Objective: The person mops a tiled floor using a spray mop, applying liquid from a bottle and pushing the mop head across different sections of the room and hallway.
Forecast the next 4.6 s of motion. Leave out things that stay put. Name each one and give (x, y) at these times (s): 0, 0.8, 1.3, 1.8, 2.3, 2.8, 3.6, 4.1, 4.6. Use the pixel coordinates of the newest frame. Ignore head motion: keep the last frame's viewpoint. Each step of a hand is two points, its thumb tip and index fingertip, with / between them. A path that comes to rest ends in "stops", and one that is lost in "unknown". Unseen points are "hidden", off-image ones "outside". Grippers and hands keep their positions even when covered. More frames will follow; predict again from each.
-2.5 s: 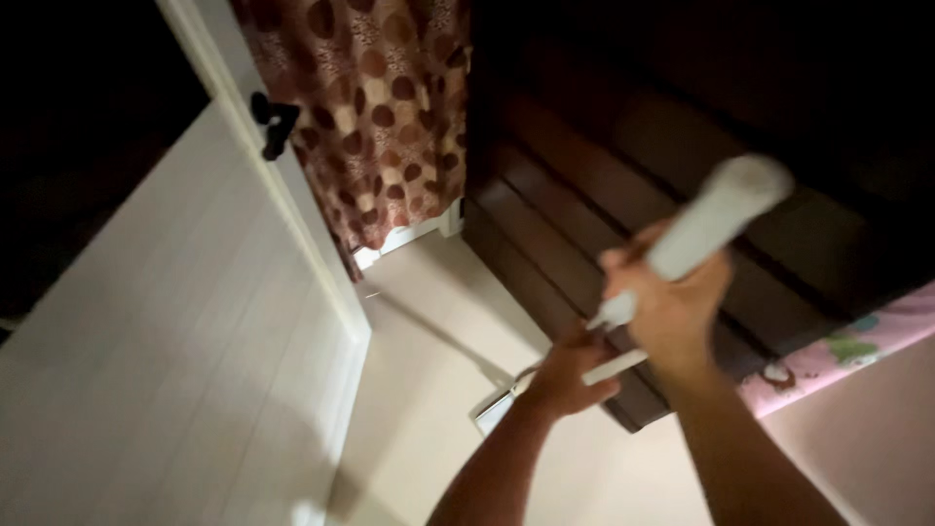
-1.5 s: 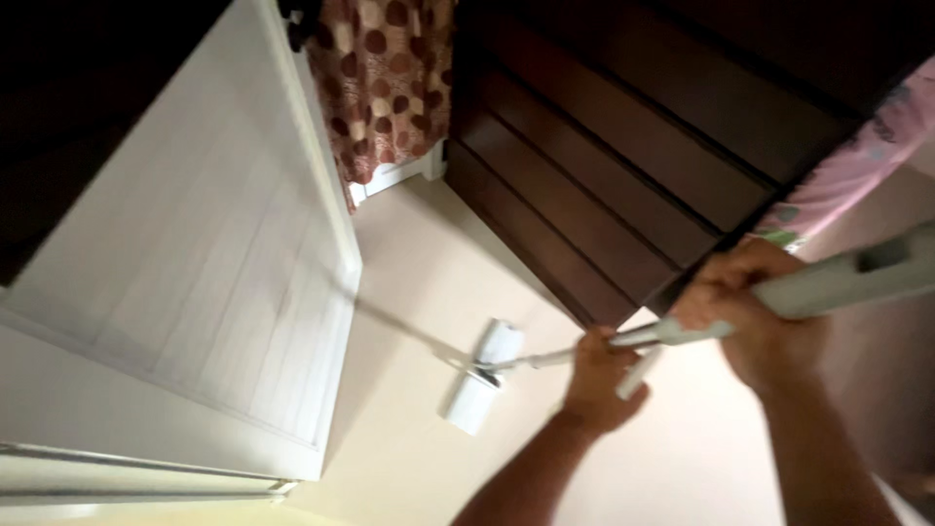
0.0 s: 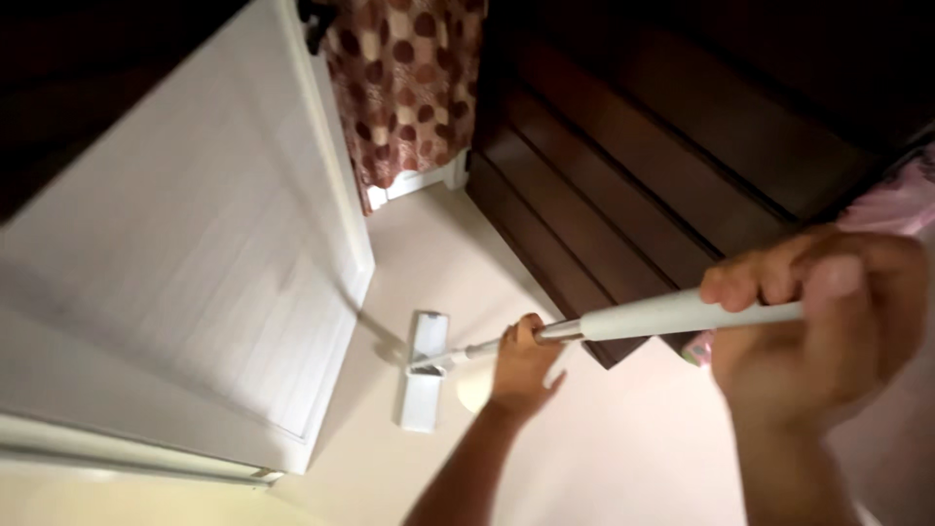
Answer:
white flat mop: (567, 332) (510, 239) (589, 296) (704, 320) (635, 270) (498, 169) (442, 136) (426, 151) (454, 195)
white spray bottle: (479, 386) (452, 300) (533, 358) (645, 382) (550, 331) (406, 271) (283, 174) (329, 213) (384, 247)
white door with black handle: (190, 241) (190, 241) (190, 241) (190, 241) (190, 241) (190, 241) (132, 198) (96, 240) (119, 273)
left hand: (562, 373)/(563, 342) (515, 284)/(514, 267) (600, 343)/(597, 321) (707, 365)/(704, 338) (623, 317)/(623, 293) (425, 218)/(408, 215) (286, 116)/(264, 124) (324, 141)/(296, 160) (392, 214)/(367, 218)
right hand: (828, 258)/(822, 271) (609, 221)/(638, 218) (767, 283)/(777, 293) (915, 253)/(914, 264) (838, 244)/(844, 247) (582, 160)/(584, 170) (498, 112)/(499, 115) (471, 110)/(472, 122) (484, 159)/(485, 172)

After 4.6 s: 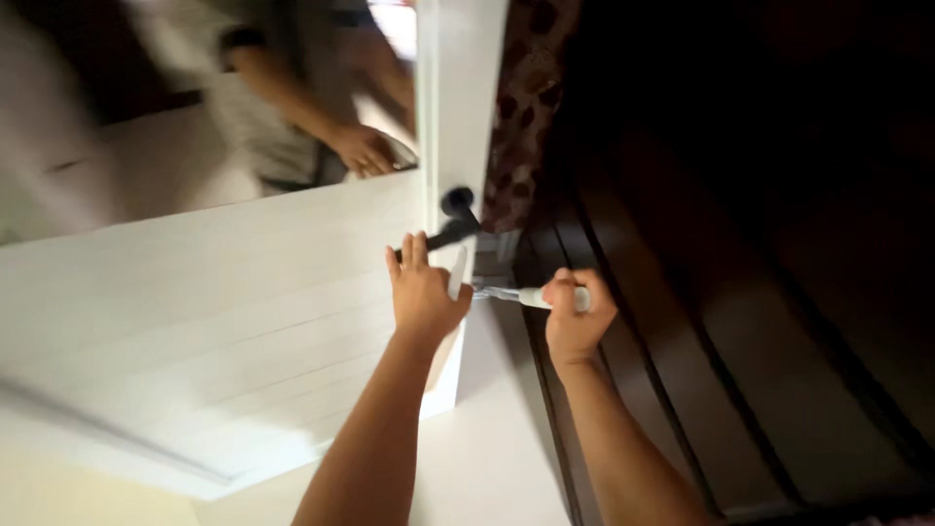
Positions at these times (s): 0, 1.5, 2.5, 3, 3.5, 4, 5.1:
white flat mop: (523, 297) outside (520, 374) (524, 377) outside outside outside
white spray bottle: (450, 314) outside outside (501, 495) outside outside outside
left hand: (466, 289)/(444, 284) outside outside (499, 454)/(467, 429) outside outside outside
right hand: (560, 274)/(558, 285) outside (517, 415)/(519, 400) (518, 401)/(525, 395) outside outside unknown

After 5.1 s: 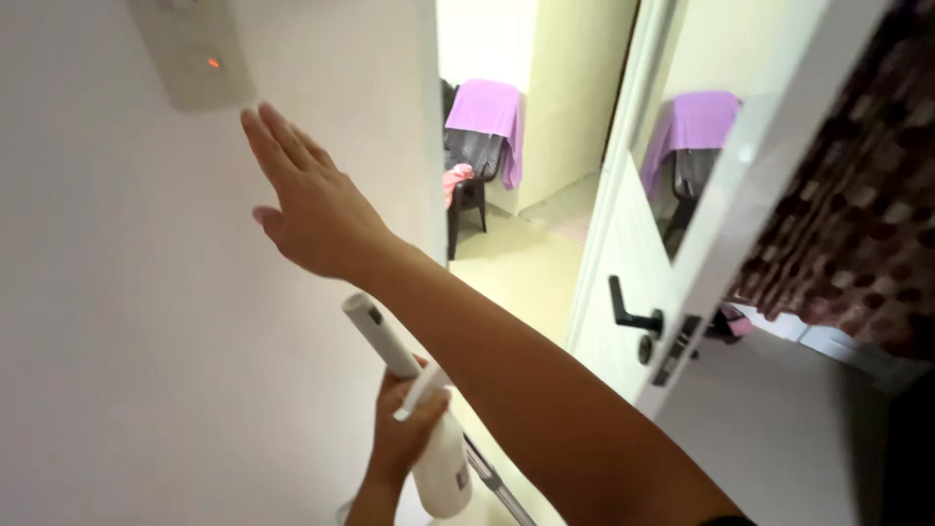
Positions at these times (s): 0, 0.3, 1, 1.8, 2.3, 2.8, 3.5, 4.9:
white flat mop: (438, 409) (435, 350) (513, 359) outside outside (741, 492) (707, 383) (698, 497)
white spray bottle: (441, 460) (458, 437) (544, 445) outside outside outside (689, 438) outside
left hand: (443, 397)/(447, 385) (471, 371)/(477, 363) (548, 373)/(549, 355) outside outside outside/(730, 490) (717, 434)/(710, 422) outside/(693, 494)
right hand: (257, 213)/(247, 114) (315, 153)/(271, 49) (419, 191)/(396, 138) (854, 487)/outside outside outside (722, 427)/(746, 423) outside

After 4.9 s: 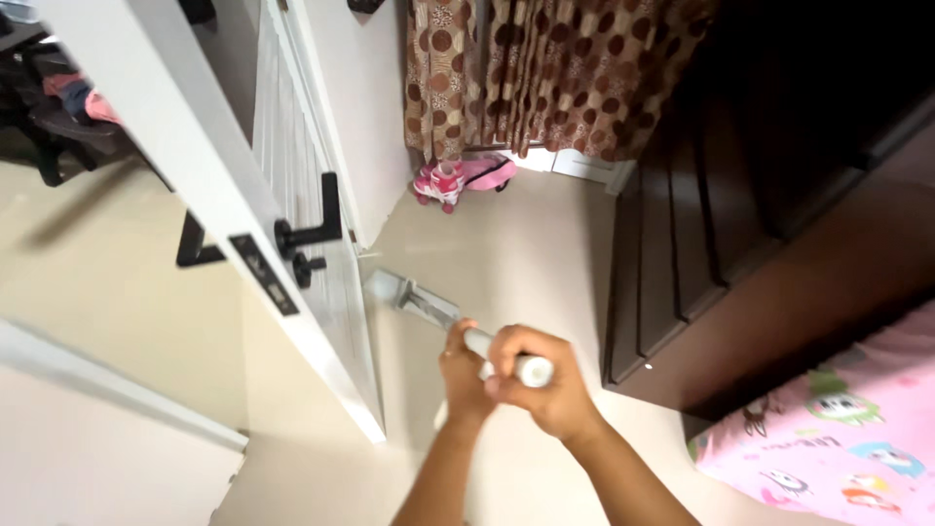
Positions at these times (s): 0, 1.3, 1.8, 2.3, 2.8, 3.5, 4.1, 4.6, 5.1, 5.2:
white flat mop: (465, 335) (549, 272) (592, 218) (616, 220) (582, 202) (563, 295) outside (565, 460) (588, 360) (600, 364)
white spray bottle: (447, 409) (520, 386) (558, 333) (577, 314) (551, 327) (452, 423) (491, 448) (488, 455) (514, 490) (535, 481)
left hand: (512, 353)/(482, 330) (534, 380)/(530, 351) (566, 333)/(559, 307) (585, 318)/(574, 294) (560, 327)/(546, 305) (468, 372)/(458, 354) (518, 392)/(505, 386) (516, 407)/(511, 381) (550, 450)/(551, 416) (572, 442)/(574, 406)
right hand: (489, 393)/(510, 381) (539, 333)/(549, 337) (590, 264)/(600, 261) (665, 267)/(680, 267) (597, 232)/(601, 233) (608, 314)/(603, 325) outside outside (579, 405)/(585, 407) (600, 401)/(605, 406)

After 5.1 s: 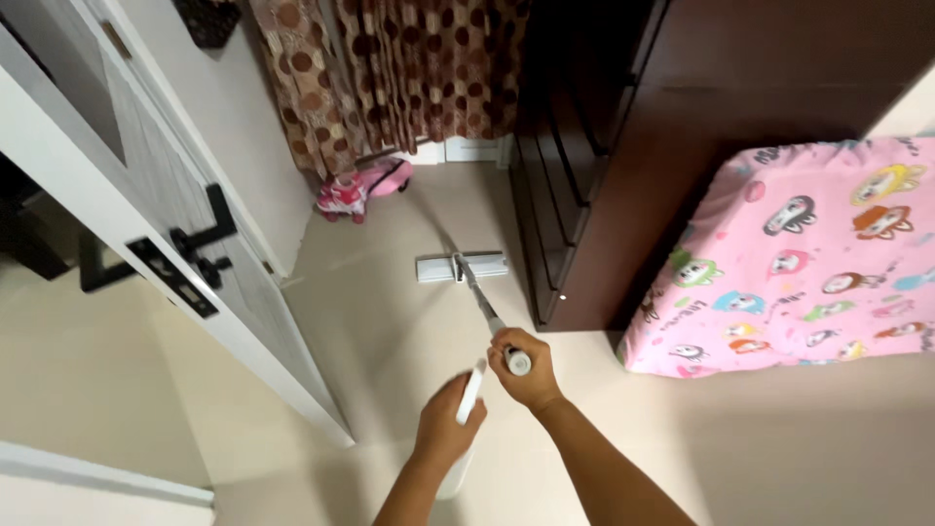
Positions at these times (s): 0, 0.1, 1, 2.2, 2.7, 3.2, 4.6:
white flat mop: (488, 311) (494, 309) (526, 296) (461, 240) (543, 300) (601, 395) (444, 300)
white spray bottle: (459, 446) (476, 432) (541, 363) hidden (588, 342) (628, 457) (482, 351)
left hand: (480, 400)/(474, 371) (498, 386)/(492, 356) (589, 361)/(583, 327) (498, 284)/(497, 272) (593, 344)/(587, 322) (663, 453)/(653, 420) (496, 349)/(486, 330)
right hand: (492, 352)/(497, 351) (503, 340)/(507, 342) (604, 336)/(612, 344) (463, 266)/(477, 271) (621, 317)/(632, 324) (785, 426)/(798, 437) (507, 325)/(518, 323)

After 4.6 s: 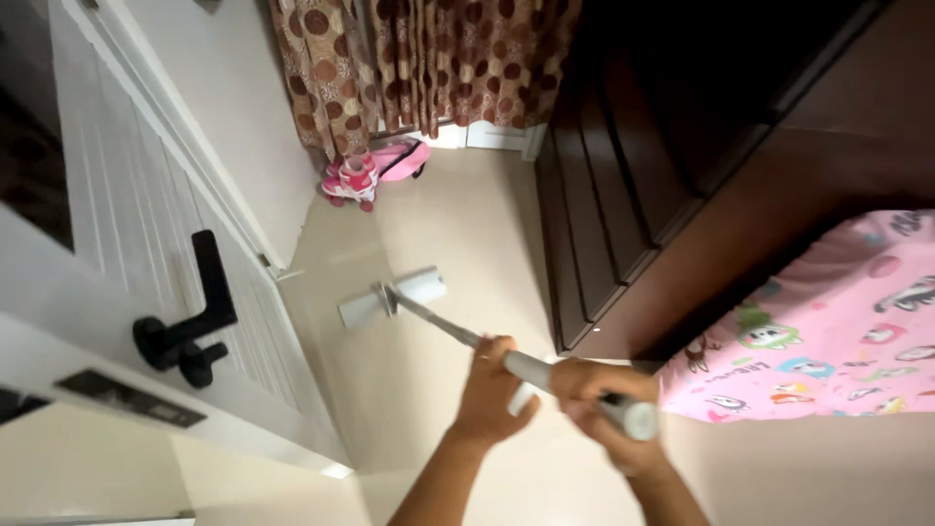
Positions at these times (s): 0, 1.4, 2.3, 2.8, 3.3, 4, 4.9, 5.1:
white flat mop: (489, 348) outside outside outside outside outside outside outside
white spray bottle: (520, 399) outside outside outside outside outside (909, 438) outside
left hand: (536, 399)/(526, 375) outside outside outside outside outside/(794, 514) (932, 436)/(921, 410) outside
right hand: (573, 409)/(587, 411) outside outside outside outside (876, 416)/(895, 437) outside outside

